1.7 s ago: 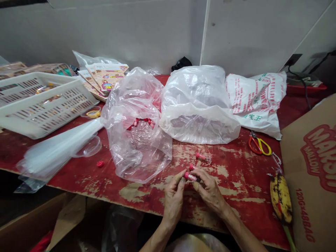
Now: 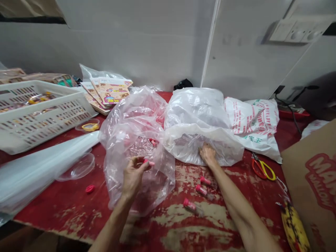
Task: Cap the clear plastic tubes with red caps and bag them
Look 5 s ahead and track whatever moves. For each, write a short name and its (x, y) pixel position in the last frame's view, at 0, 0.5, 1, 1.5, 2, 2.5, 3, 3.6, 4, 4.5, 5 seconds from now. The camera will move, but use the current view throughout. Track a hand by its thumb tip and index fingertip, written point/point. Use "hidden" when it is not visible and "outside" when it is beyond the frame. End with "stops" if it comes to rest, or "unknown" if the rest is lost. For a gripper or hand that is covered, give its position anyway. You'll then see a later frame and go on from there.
clear tube with red cap: (149, 162) (188, 204) (202, 217) (215, 180) (212, 175) stops
clear tube with red cap: hidden hidden hidden hidden hidden (146, 150) (156, 189) (201, 209) (205, 216) (223, 190) (219, 189)
left hand: (149, 160)/(145, 159) (180, 203)/(175, 193) (195, 220)/(199, 211) (156, 176)/(161, 172) (155, 143)/(152, 144) (150, 146)/(148, 148) (154, 192)/(149, 185) (194, 210)/(190, 202) (197, 221)/(198, 206) (147, 166)/(152, 162) (153, 142)/(155, 145)
right hand: (201, 148)/(203, 146) (205, 208)/(197, 200) (206, 223)/(197, 211) (216, 185)/(213, 177) (216, 179)/(214, 174) (210, 159)/(205, 155) (190, 147)/(187, 146) (204, 213)/(198, 202) (203, 217)/(199, 214) (225, 195)/(225, 188) (222, 181)/(219, 176)

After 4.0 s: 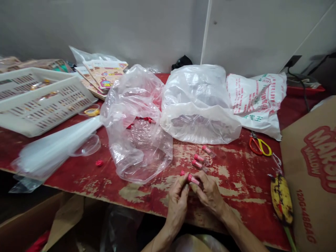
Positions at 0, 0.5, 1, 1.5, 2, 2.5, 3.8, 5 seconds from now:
clear tube with red cap: (195, 181) (218, 163) (215, 164) (217, 163) stops
clear tube with red cap: hidden hidden hidden hidden (170, 151) (200, 167) (195, 172) (188, 177)
left hand: (190, 185)/(191, 175) (146, 143)/(151, 140) (152, 123)/(154, 126) (154, 125)/(154, 127) (167, 154)/(166, 151) (190, 172)/(187, 168) (184, 175)/(186, 167) (166, 158)/(171, 157)
right hand: (195, 183)/(192, 180) (219, 167)/(220, 163) (217, 156)/(215, 152) (190, 123)/(191, 123) (195, 144)/(199, 139) (210, 167)/(215, 161) (198, 175)/(199, 170) (191, 170)/(190, 164)

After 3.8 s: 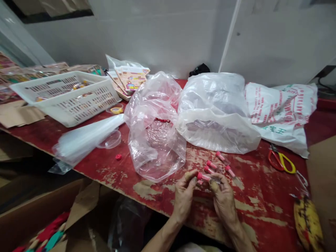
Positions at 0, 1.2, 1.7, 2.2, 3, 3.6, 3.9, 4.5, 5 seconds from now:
clear tube with red cap: (207, 178) (198, 182) (202, 169) stops
clear tube with red cap: hidden hidden hidden hidden (204, 166) (215, 188) (231, 191) (232, 194) (235, 194)
left hand: (197, 179)/(198, 172) (179, 160)/(185, 160) (158, 121)/(156, 121) unknown
right hand: (210, 181)/(212, 177) (203, 175)/(202, 169) (206, 173)/(199, 166) (225, 134)/(224, 133) (217, 168)/(218, 161) (218, 191)/(220, 176) (236, 188)/(234, 179) (233, 199)/(232, 185) (233, 200)/(233, 187)

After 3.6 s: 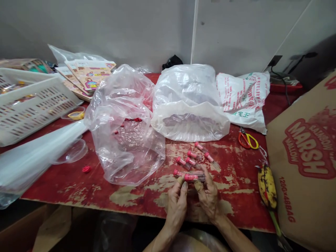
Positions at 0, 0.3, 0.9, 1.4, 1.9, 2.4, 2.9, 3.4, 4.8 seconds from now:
clear tube with red cap: (193, 178) (208, 176) (210, 179) (212, 179) (209, 179) (209, 178) (209, 183) (204, 183) (191, 187)
left hand: (189, 182)/(190, 175) (192, 185)/(195, 175) (181, 174)/(182, 165) (175, 174)/(175, 163) (171, 174)/(172, 165) (170, 173)/(171, 166) (170, 173)/(173, 169) (171, 173)/(173, 169) (189, 193)/(189, 177)
right hand: (196, 180)/(197, 166) (212, 173)/(211, 165) (211, 183)/(208, 171) (211, 184)/(209, 173) (210, 183)/(209, 173) (209, 181)/(210, 170) (212, 179)/(212, 170) (205, 186)/(199, 176) (194, 195)/(195, 176)

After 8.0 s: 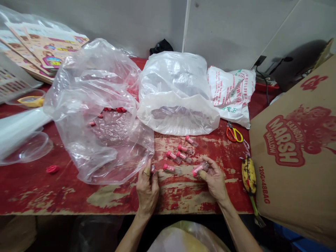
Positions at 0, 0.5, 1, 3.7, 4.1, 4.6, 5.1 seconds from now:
clear tube with red cap: (200, 169) (200, 169) (197, 172) (192, 174) (199, 170) (203, 164) (205, 165)
clear tube with red cap: (153, 169) (152, 171) (153, 176) hidden hidden hidden hidden
left hand: (155, 172)/(150, 159) (153, 172)/(146, 160) (154, 175)/(145, 163) unknown
right hand: (200, 170)/(203, 160) (200, 173)/(198, 162) (195, 176)/(201, 158) (196, 173)/(196, 162) (199, 173)/(198, 165) (201, 169)/(202, 160) (205, 166)/(208, 156)

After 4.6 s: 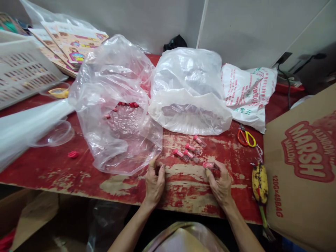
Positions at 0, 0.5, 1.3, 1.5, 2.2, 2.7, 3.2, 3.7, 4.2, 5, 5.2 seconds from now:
clear tube with red cap: (211, 166) (212, 167) (205, 170) (204, 169) (202, 169) (198, 171) (160, 158) stops
clear tube with red cap: (191, 155) (191, 155) (191, 155) (191, 155) (191, 155) (191, 155) (191, 155) (215, 171) (209, 169) (205, 169) (205, 169)
left hand: (161, 166)/(158, 156) (162, 166)/(160, 158) (162, 166)/(161, 159) (162, 166)/(161, 159) (163, 167)/(163, 159) (167, 171)/(167, 162) (162, 163)/(161, 157) (161, 167)/(161, 159) (159, 167)/(160, 159) stops
right hand: (207, 170)/(209, 161) (212, 168)/(215, 158) (205, 172)/(205, 163) (204, 172)/(203, 164) (203, 172)/(202, 163) (197, 175)/(198, 160) (196, 165)/(193, 155) (215, 171)/(213, 159) (205, 172)/(205, 162) stops

